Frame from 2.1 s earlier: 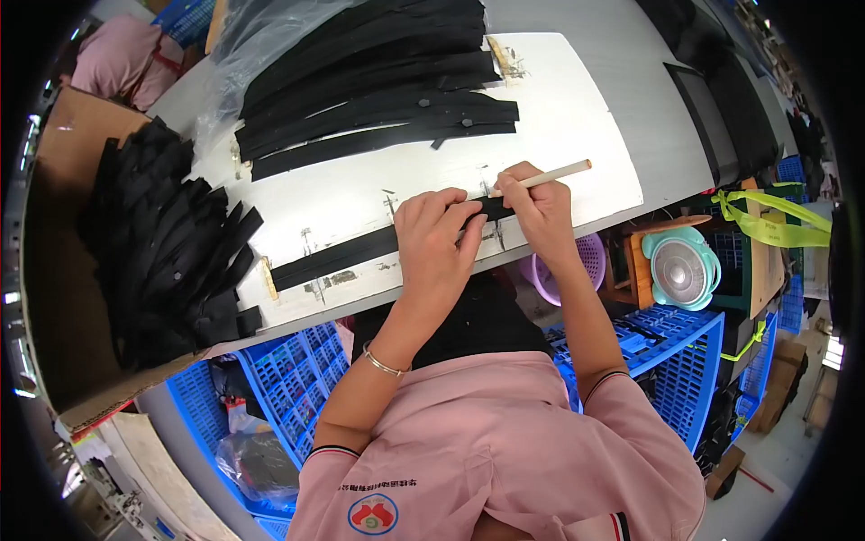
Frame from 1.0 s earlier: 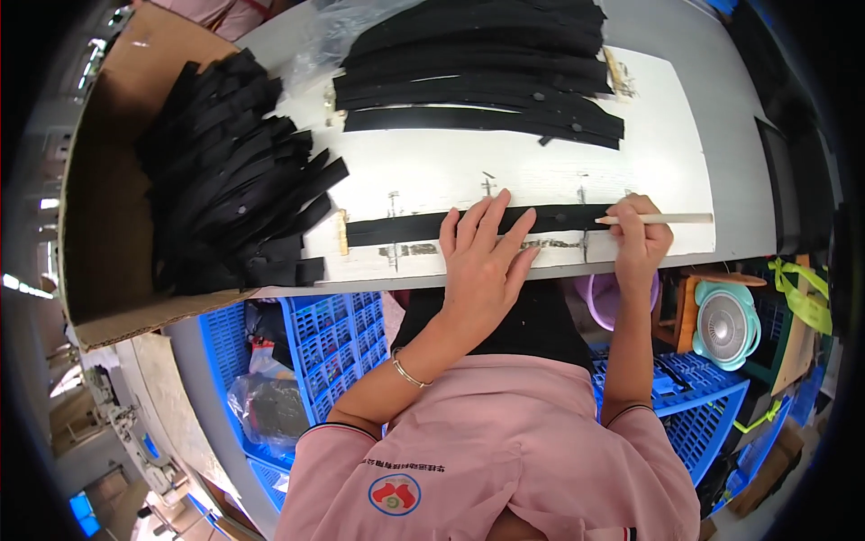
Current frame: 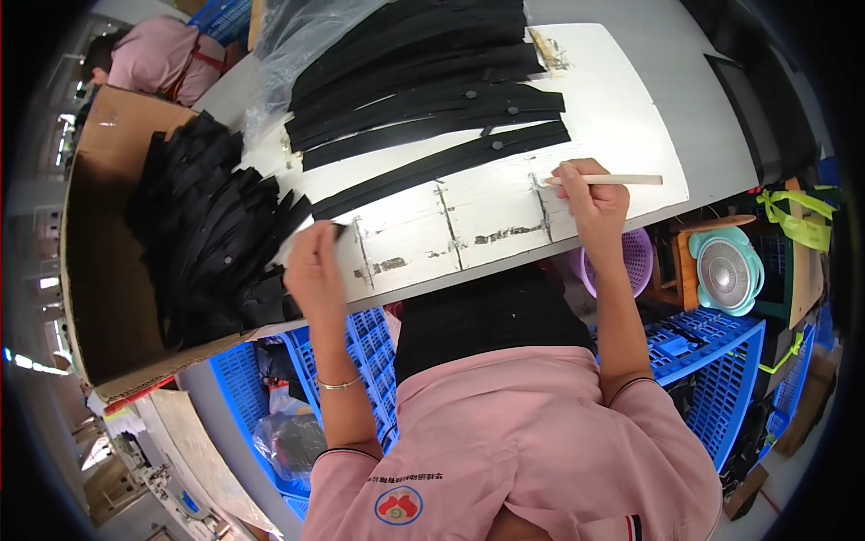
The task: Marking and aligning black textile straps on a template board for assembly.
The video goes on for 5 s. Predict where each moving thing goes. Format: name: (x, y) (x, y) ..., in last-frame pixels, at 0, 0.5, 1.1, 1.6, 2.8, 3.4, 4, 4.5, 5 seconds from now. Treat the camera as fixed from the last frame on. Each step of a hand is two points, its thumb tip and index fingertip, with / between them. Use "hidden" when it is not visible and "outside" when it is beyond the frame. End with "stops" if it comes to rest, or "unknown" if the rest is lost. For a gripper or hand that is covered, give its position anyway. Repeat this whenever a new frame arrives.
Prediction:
white marking pencil: (605, 180) (536, 256) (594, 246) (529, 220) (410, 226) (504, 196) (505, 198) (506, 202) (498, 203)
black textile strap: (277, 268) (412, 243) (445, 222) (435, 226) (437, 224) (440, 225) (439, 228) (443, 228) (446, 226)
left hand: (328, 232)/(329, 229) (498, 202)/(504, 181) (400, 273)/(378, 245) (397, 279)/(364, 251) (401, 276)/(369, 249) (397, 279)/(364, 250) (465, 263)/(445, 229) stops
right hand: (563, 170)/(554, 174) (520, 236)/(520, 207) (577, 222)/(589, 197) (484, 202)/(478, 175) (375, 242)/(381, 246) (467, 194)/(460, 204) (466, 195)/(463, 204) (465, 203)/(466, 216) (463, 215)/(469, 229)

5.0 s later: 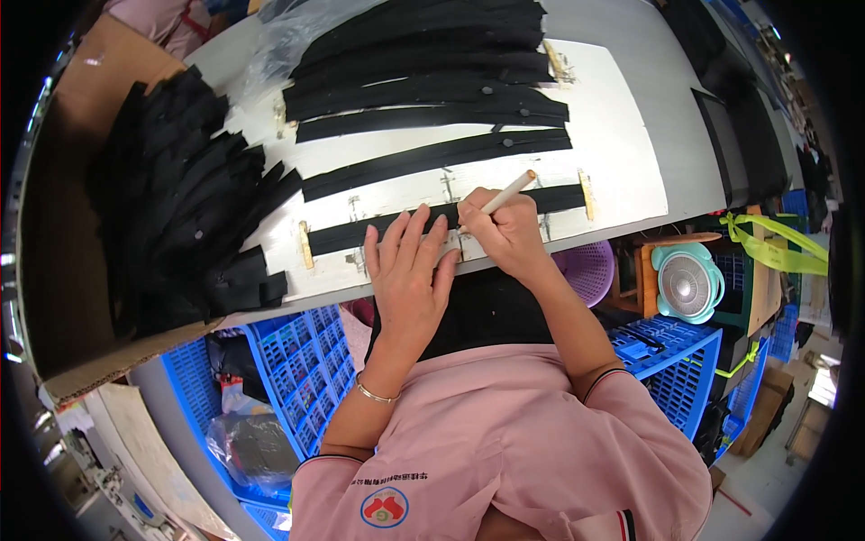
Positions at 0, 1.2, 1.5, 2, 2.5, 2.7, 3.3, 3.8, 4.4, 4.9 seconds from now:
white marking pencil: (500, 199) (583, 188) (586, 192) (601, 169) (587, 198) (535, 189) (552, 159) (469, 230) (510, 242) (593, 244)
black textile strap: (439, 154) (439, 154) (439, 154) (439, 154) (439, 154) (439, 154) (439, 114) (446, 117) stops
black textile strap: (446, 216) (436, 220) (442, 220) (440, 203) (438, 206) (432, 194) (446, 137) stops
black textile strap: hidden hidden hidden hidden hidden (217, 240) (320, 224) (340, 225) (387, 220) (449, 212)
left hand: (452, 255)/(444, 222) (524, 215)/(523, 202) (526, 220)/(523, 194) (505, 204)/(489, 166) (271, 231)/(262, 213) (261, 225)/(251, 208) (383, 229)/(383, 214) (304, 211)/(305, 184) (400, 263)/(384, 225) (376, 273)/(337, 234)
right hand: (464, 207)/(466, 222) (551, 186)/(545, 197) (559, 192)/(552, 203) (577, 162)/(567, 179) (547, 182)/(541, 166) (512, 183)/(505, 157) (531, 140)/(537, 114) (452, 220)/(440, 202) (503, 218)/(496, 207) (577, 217)/(578, 200)

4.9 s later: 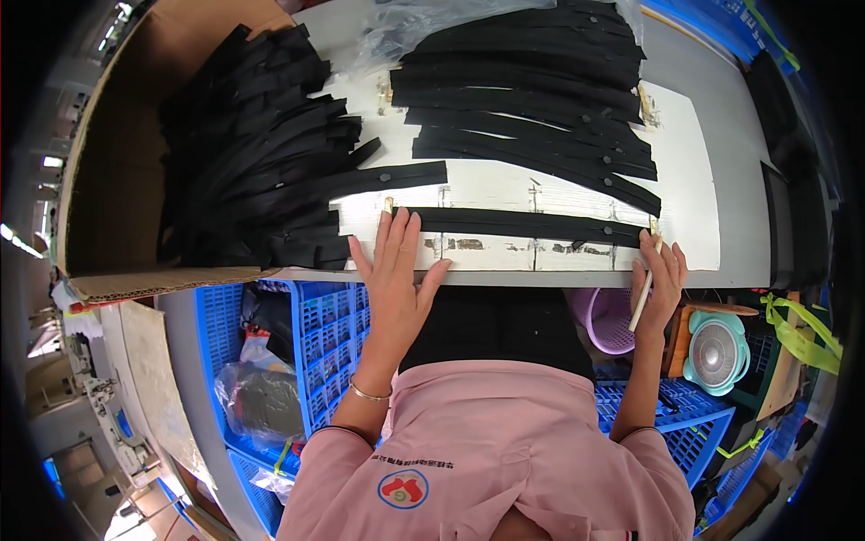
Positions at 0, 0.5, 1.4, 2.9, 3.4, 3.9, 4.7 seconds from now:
white marking pencil: (645, 288) (584, 239) (503, 218) (585, 224) (590, 231) (656, 231) (646, 233)
left hand: (442, 264)/(414, 218) (447, 265)/(420, 219) (453, 267)/(427, 222) (521, 264)/(517, 232) unknown
right hand: (635, 260)/(640, 244) (550, 219)/(532, 207) (463, 213)/(460, 219) (554, 210)/(544, 222) (560, 221)/(551, 238) (632, 213)/(617, 225) (620, 220)/(612, 234)

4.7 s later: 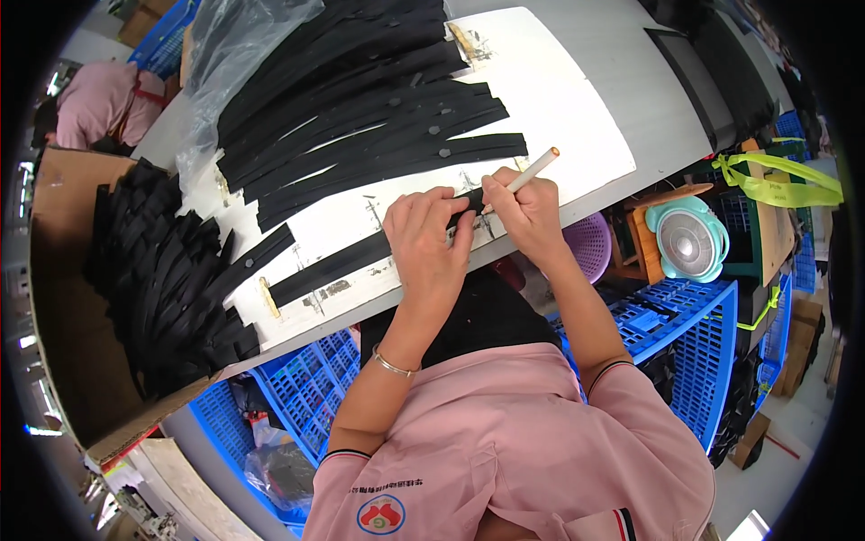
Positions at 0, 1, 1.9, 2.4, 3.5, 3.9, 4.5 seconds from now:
white marking pencil: (523, 179) (462, 145) (442, 135) (441, 132) (530, 243) (545, 241) (372, 251)
black textile strap: (381, 245) (371, 150) (359, 144) (355, 144) (376, 190) stops
black textile strap: (232, 276) (225, 270) (208, 268) (203, 286) (391, 242) (383, 250) (367, 256)
left hand: (465, 216)/(460, 207) (268, 255)/(260, 245) (253, 254)/(247, 250) (268, 263)/(254, 258) (391, 271)/(381, 243) (354, 308)/(314, 282) (362, 305)/(315, 281)
right hand: (483, 182)/(486, 198) (429, 149)/(451, 128) (413, 142)/(434, 121) (413, 139)/(436, 123) (511, 227)/(519, 204) (526, 219)/(529, 204) (336, 259)/(329, 260)

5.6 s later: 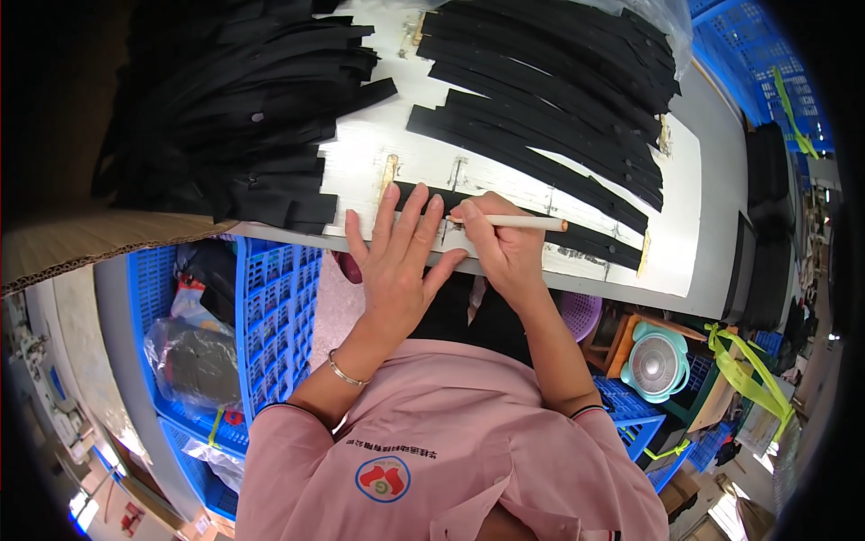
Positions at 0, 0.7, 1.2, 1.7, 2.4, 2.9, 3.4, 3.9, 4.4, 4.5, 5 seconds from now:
white marking pencil: (511, 220) (595, 240) (592, 243) (582, 242) (646, 252) (646, 258) (637, 256) (644, 266) (633, 266) (629, 271) (591, 72)
flat batch of black straps: (551, 88) (551, 88) (551, 88) (551, 88) (551, 88) (551, 88) (551, 88) (565, 56) (584, 35) stops
clear plastic bag: (629, 14) (629, 14) (629, 14) (629, 14) (629, 14) (629, 14) (629, 14) (629, 14) (629, 14) (629, 14) outside
left hand: (454, 254)/(437, 201) (456, 256)/(438, 200) (521, 274)/(525, 230) (511, 268)/(519, 229) (576, 264)/(586, 242) (585, 252)/(594, 242) (580, 254)/(595, 231) (592, 128)/(600, 47) (595, 81)/(595, 3) (605, 79)/outside outside
right hand: (465, 209)/(458, 216) (567, 216)/(554, 219) (564, 217)/(550, 222) (553, 228)/(547, 244) (630, 232)/(611, 235) (627, 237)/(609, 246) (620, 242)/(605, 254) (625, 245)/(611, 262) (613, 242)/(608, 242) (610, 240)/(610, 233) (566, 84)/(580, 49)

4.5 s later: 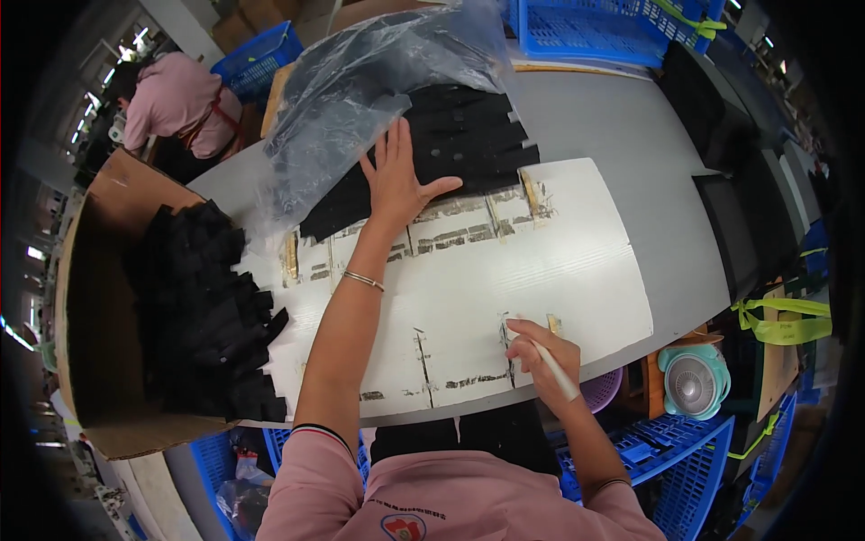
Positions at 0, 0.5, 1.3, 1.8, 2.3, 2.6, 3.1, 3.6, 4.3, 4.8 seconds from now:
white marking pencil: (547, 361) (442, 187) hidden hidden (466, 278) (438, 310) (265, 325) (330, 362) (472, 370) (471, 374)
flat batch of black straps: (426, 151) (424, 153) (444, 95) (408, 106) (423, 109) stops
clear plastic bag: (378, 84) (360, 100) (358, 109) (340, 122) (367, 124) stops
loose heap of black straps: (200, 314) (200, 314) (200, 314) (200, 314) (200, 314) (200, 314) (200, 314) (204, 323) (223, 320) (212, 320)
left hand: (460, 182)/(402, 120) (341, 114)/(369, 113) (335, 122)/(379, 110) (393, 93)/(418, 114) (383, 76)/(388, 107) (261, 174)/(270, 172) (281, 416)/(252, 405) (210, 297)/(198, 290) (285, 373)/(246, 352) (321, 356)/(281, 324)
right hand: (512, 345)/(512, 337) (430, 213)/(418, 176) (427, 82)/(418, 65) (401, 90)/(387, 80) (451, 258)/(418, 238) (414, 311)/(400, 275) (253, 343)/(232, 308) (310, 364)/(294, 331) (450, 359)/(451, 327) (448, 362)/(450, 332)

